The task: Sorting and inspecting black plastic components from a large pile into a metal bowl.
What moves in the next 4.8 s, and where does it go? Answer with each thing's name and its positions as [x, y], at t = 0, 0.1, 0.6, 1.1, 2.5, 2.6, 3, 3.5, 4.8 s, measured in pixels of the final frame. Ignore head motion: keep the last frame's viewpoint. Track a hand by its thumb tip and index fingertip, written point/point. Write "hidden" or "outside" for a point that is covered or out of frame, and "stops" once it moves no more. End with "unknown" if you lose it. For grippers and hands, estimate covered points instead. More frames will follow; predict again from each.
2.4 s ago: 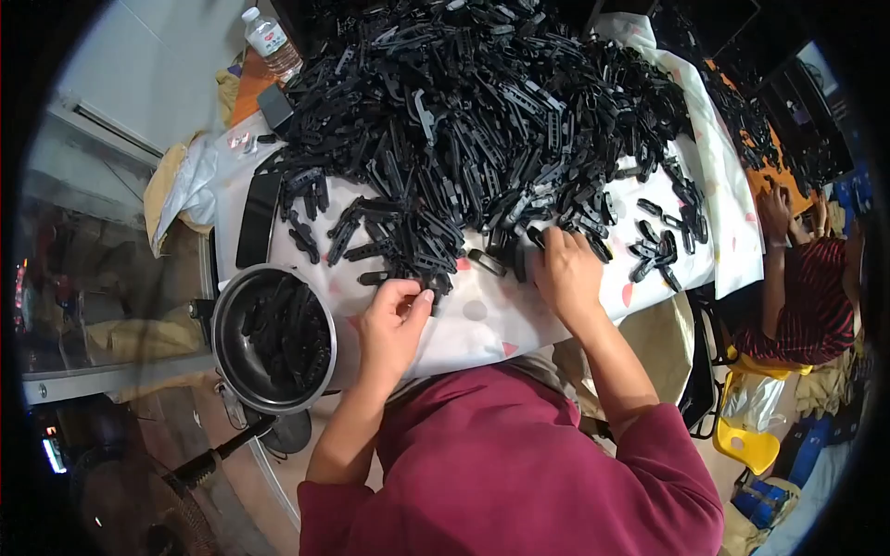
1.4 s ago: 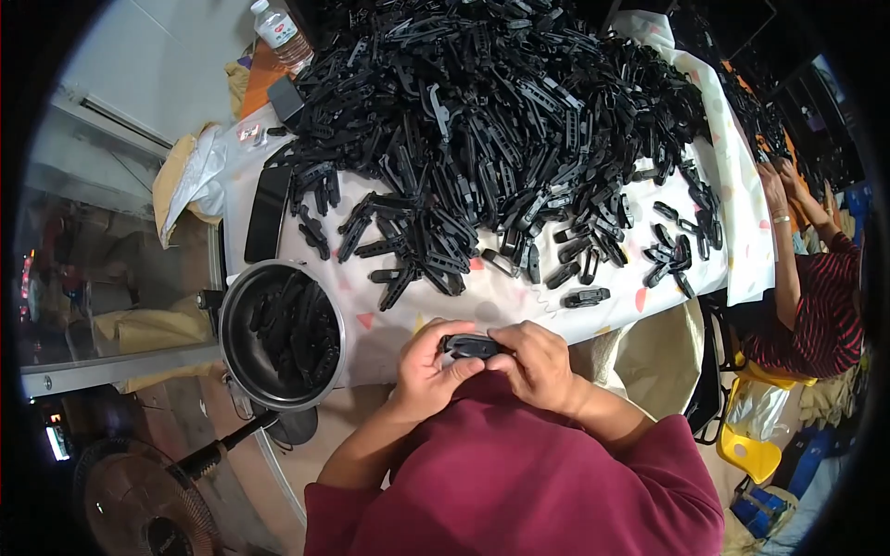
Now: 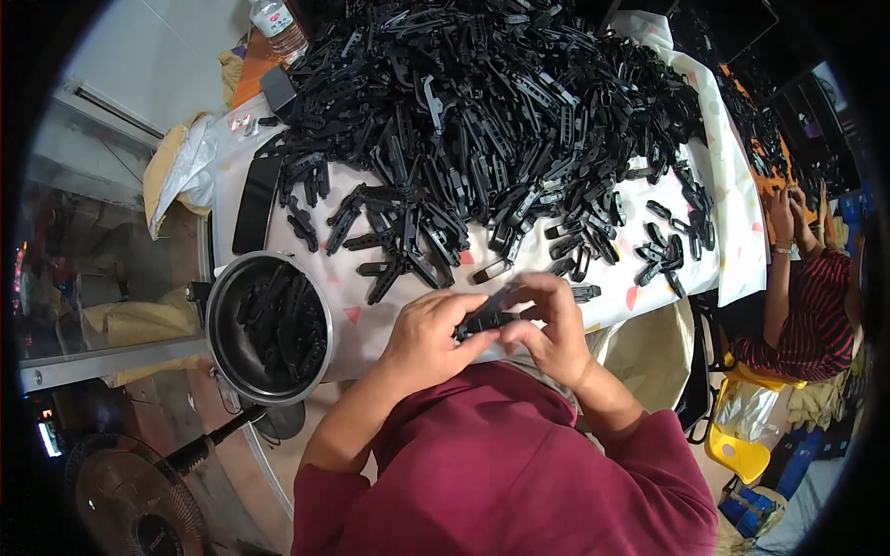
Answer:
long black plastic lever: hidden hidden hidden [439, 298] [466, 329] [457, 328] [464, 329] [493, 314] hidden
short black plastic clip: hidden hidden [533, 248] [539, 255] [486, 339] [486, 338] [485, 343] [509, 329] hidden
left hand: [492, 333]/[482, 300] [485, 349]/[478, 319] [416, 288]/[422, 272] [442, 301]/[434, 286] [467, 335]/[468, 303] [468, 339]/[469, 314] [470, 337]/[471, 314] [488, 346]/[462, 321] [387, 286]/[383, 269]
right hand: [504, 312]/[516, 291] [496, 341]/[503, 300] [522, 249]/[543, 250] [546, 260]/[546, 249] [502, 332]/[500, 325] [505, 330]/[503, 323] [505, 340]/[502, 334] [502, 332]/[513, 296] [488, 310]/[474, 284]

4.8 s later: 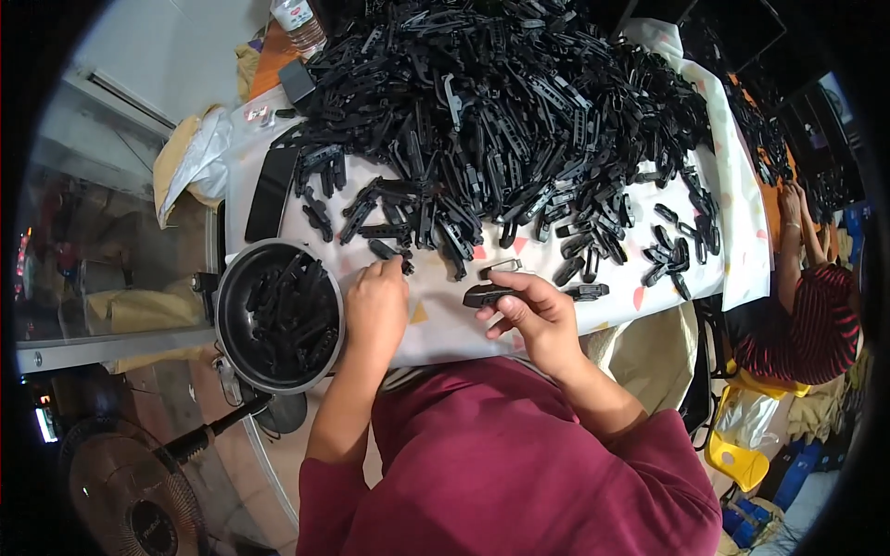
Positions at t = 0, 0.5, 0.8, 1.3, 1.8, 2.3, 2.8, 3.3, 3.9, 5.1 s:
long black plastic lever: [388, 254] [475, 287] [477, 301] [386, 272] [411, 274] hidden hidden hidden hidden hidden
short black plastic clip: [489, 295] [482, 310] [475, 315] hidden hidden hidden hidden hidden hidden hidden
long black plastic lever: hidden [397, 251] [397, 251] [397, 251] [433, 272] [484, 272] [492, 280] [501, 289] [449, 283] hidden
short black plastic clip: hidden hidden hidden hidden [530, 277] [493, 297] [489, 300] [500, 307] hidden hidden
left hand: [400, 278]/[397, 260] [459, 312]/[453, 275] [477, 323]/[463, 298] [390, 274]/[387, 252] [446, 274]/[426, 249] [465, 271]/[468, 263] [461, 296]/[479, 267] [499, 334]/[492, 270] [419, 257]/[426, 260] [489, 307]/[472, 273]
right hand: [501, 301]/[489, 276] [490, 316]/[494, 289] [483, 321]/[490, 288] [564, 231]/[563, 207] [538, 286]/[545, 274] [504, 312]/[518, 296] [498, 312]/[509, 303] [503, 313]/[522, 305] [501, 278]/[509, 248] [500, 302]/[515, 282]

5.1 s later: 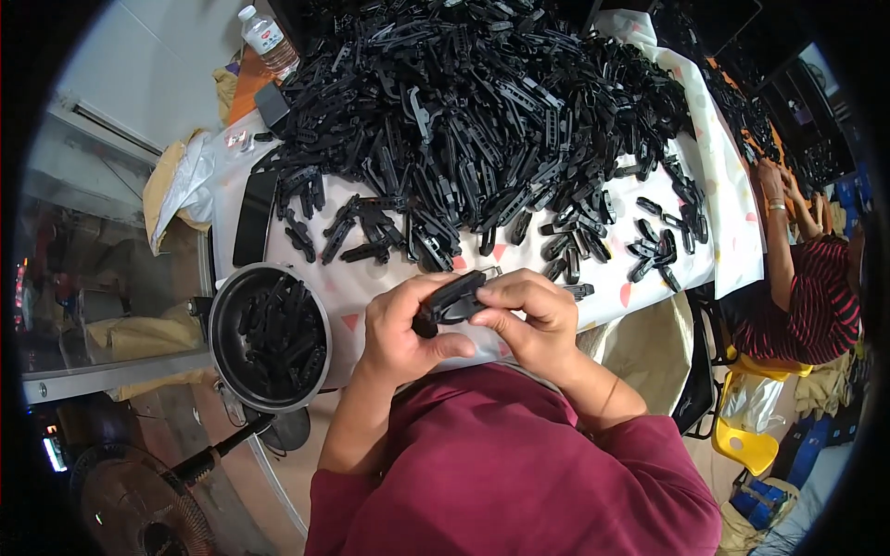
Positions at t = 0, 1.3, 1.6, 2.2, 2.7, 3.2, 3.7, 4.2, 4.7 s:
black plastic clip assembly: [451, 302] [459, 330] [367, 336] hidden hidden hidden hidden hidden hidden
long black plastic lever: [366, 252] [366, 252] [366, 252] [408, 271] [449, 290] [443, 306] [395, 250] [390, 270] [433, 277]
short black plastic clip: hidden hidden hidden [515, 245] [460, 305] [456, 318] hidden hidden hidden
long black plastic lever: hidden hidden hidden hidden hidden hidden [420, 263] [422, 248] [465, 238]
left hand: [465, 319]/[448, 285] [471, 346]/[446, 330] [371, 345]/[357, 327] [368, 260]/[361, 240] [445, 302]/[447, 268] [428, 308]/[431, 292] [406, 246]/[396, 244] [411, 250]/[411, 242] [453, 248]/[453, 236]
right hand: [477, 313]/[490, 291] [475, 343]/[474, 306] [496, 303]/[490, 264] [524, 251]/[511, 230] [476, 313]/[474, 288] [486, 316]/[490, 281] [558, 204]/[548, 196] [537, 221]/[532, 204] [487, 260]/[488, 247]

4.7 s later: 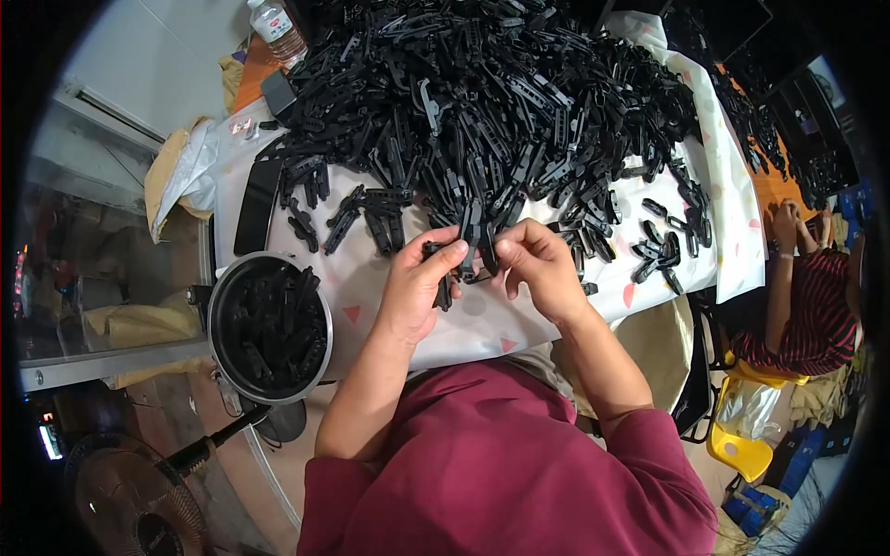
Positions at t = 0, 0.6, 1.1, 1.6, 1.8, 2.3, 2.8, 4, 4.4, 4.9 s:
long black plastic lever: [471, 234] [481, 269] [442, 301] [425, 275] [418, 276] [384, 276] [426, 298] hidden hidden hidden
short black plastic clip: [489, 253] [492, 280] hidden hidden hidden hidden hidden hidden hidden hidden
long black plastic lever: hidden hidden hidden hidden hidden [411, 253] [460, 275] [306, 310] [276, 312] hidden
left hand: [459, 243]/[459, 230] [474, 282]/[466, 258] [450, 317]/[441, 287] [438, 280]/[424, 263] [416, 283]/[413, 269] [403, 263]/[404, 250] [448, 278]/[456, 262] [332, 352]/[314, 319] [300, 320]/[281, 295] [374, 230]/[360, 240]
right hand: [493, 256]/[494, 242] [499, 284]/[505, 264] [499, 288]/[497, 252] [473, 261]/[469, 249] [518, 233]/[512, 221] [546, 214]/[551, 196] [540, 280]/[534, 257] [510, 315]/[512, 263] [505, 289]/[494, 261] [592, 277]/[591, 267]

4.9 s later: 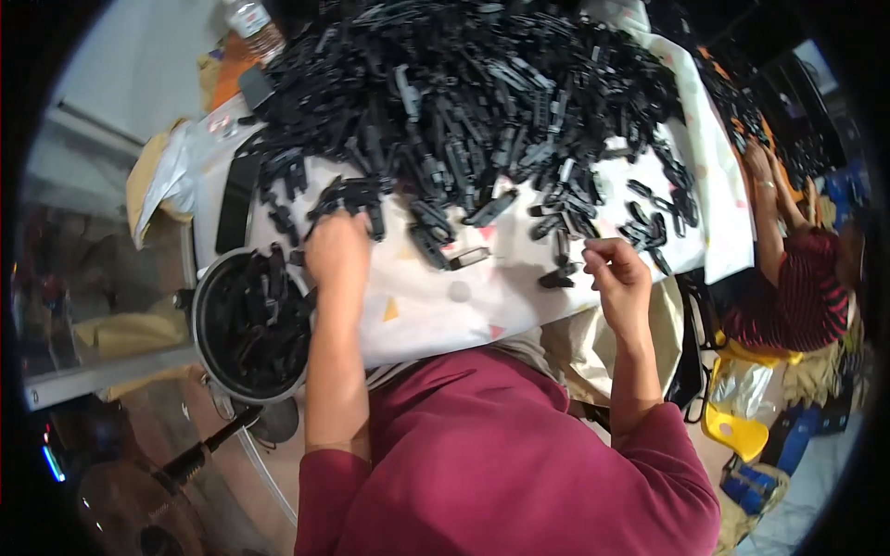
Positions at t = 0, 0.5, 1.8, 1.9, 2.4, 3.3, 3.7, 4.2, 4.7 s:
black plastic clip assembly: hidden [443, 238] [435, 230] [416, 234] [411, 265] [381, 258] hidden hidden hidden
short black plastic clip: [558, 279] [530, 266] hidden hidden hidden hidden hidden hidden hidden
long black plastic lever: hidden hidden hidden [471, 242] [477, 254] [417, 264] hidden hidden hidden
short black plastic clip: hidden hidden [546, 259] [530, 264] [514, 283] hidden hidden hidden hidden
long black plastic lever: [491, 210] [491, 210] [491, 210] [491, 210] [491, 210] [491, 210] [500, 207] [504, 216] [510, 228]
short black plastic clip: hidden hidden hidden hidden hidden hidden [594, 232] [571, 232] [520, 253]
left hand: [360, 220]/[345, 230] [443, 252]/[434, 232] [435, 231]/[441, 221] [459, 237]/[449, 232] [462, 266]/[446, 255] [412, 253]/[411, 242] [467, 220]/[467, 200] [501, 205]/[496, 201] [514, 226]/[507, 211]
right hand: [582, 260]/[581, 250] [537, 286]/[537, 271] [560, 264]/[549, 251] [530, 273]/[533, 254] [516, 287]/[519, 268] [528, 266]/[541, 241] [592, 242]/[597, 223] [576, 244]/[575, 227] [533, 265]/[534, 227]

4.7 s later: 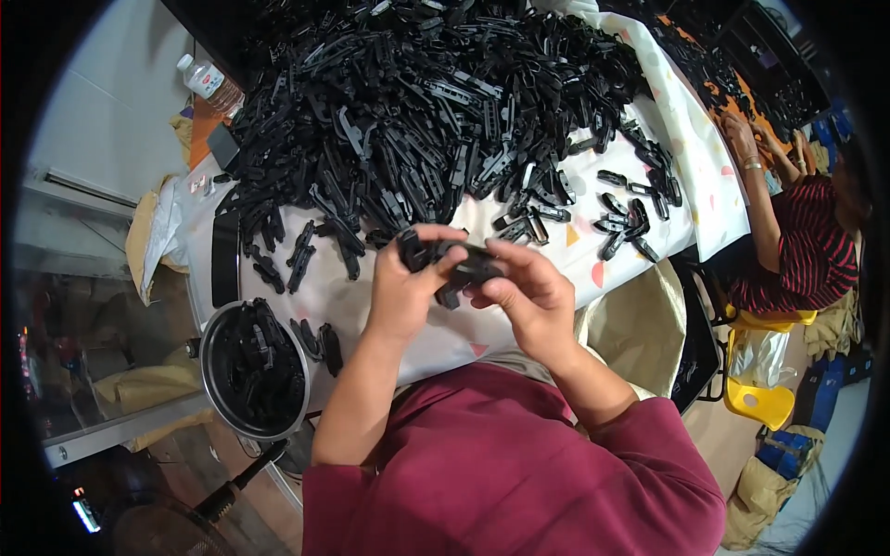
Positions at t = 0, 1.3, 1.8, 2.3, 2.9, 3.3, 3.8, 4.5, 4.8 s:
round metal bowl: [254, 370] [254, 370] [260, 367] [267, 354] stops
long black plastic lever: [456, 254] [216, 374] hidden hidden hidden hidden hidden hidden hidden
black clip with open slot: [442, 281] [442, 281] [442, 281] [442, 281] [442, 281] [442, 281] [443, 292] [492, 283] [492, 283]
left hand: [462, 250]/[456, 235] [240, 347]/[216, 343] [225, 363]/[200, 368] [225, 341]/[213, 337] [318, 269]/[298, 239] [365, 244]/[354, 222] [424, 278]/[423, 270] [470, 288]/[464, 244] [466, 325]/[460, 295]
right hand: [489, 286]/[485, 246] [418, 350]/[406, 286] [341, 342]/[317, 340] [320, 360]/[298, 327] [566, 216]/[563, 189] [479, 263]/[466, 238] [523, 277]/[523, 245] [550, 269]/[561, 242] [498, 292]/[500, 263]

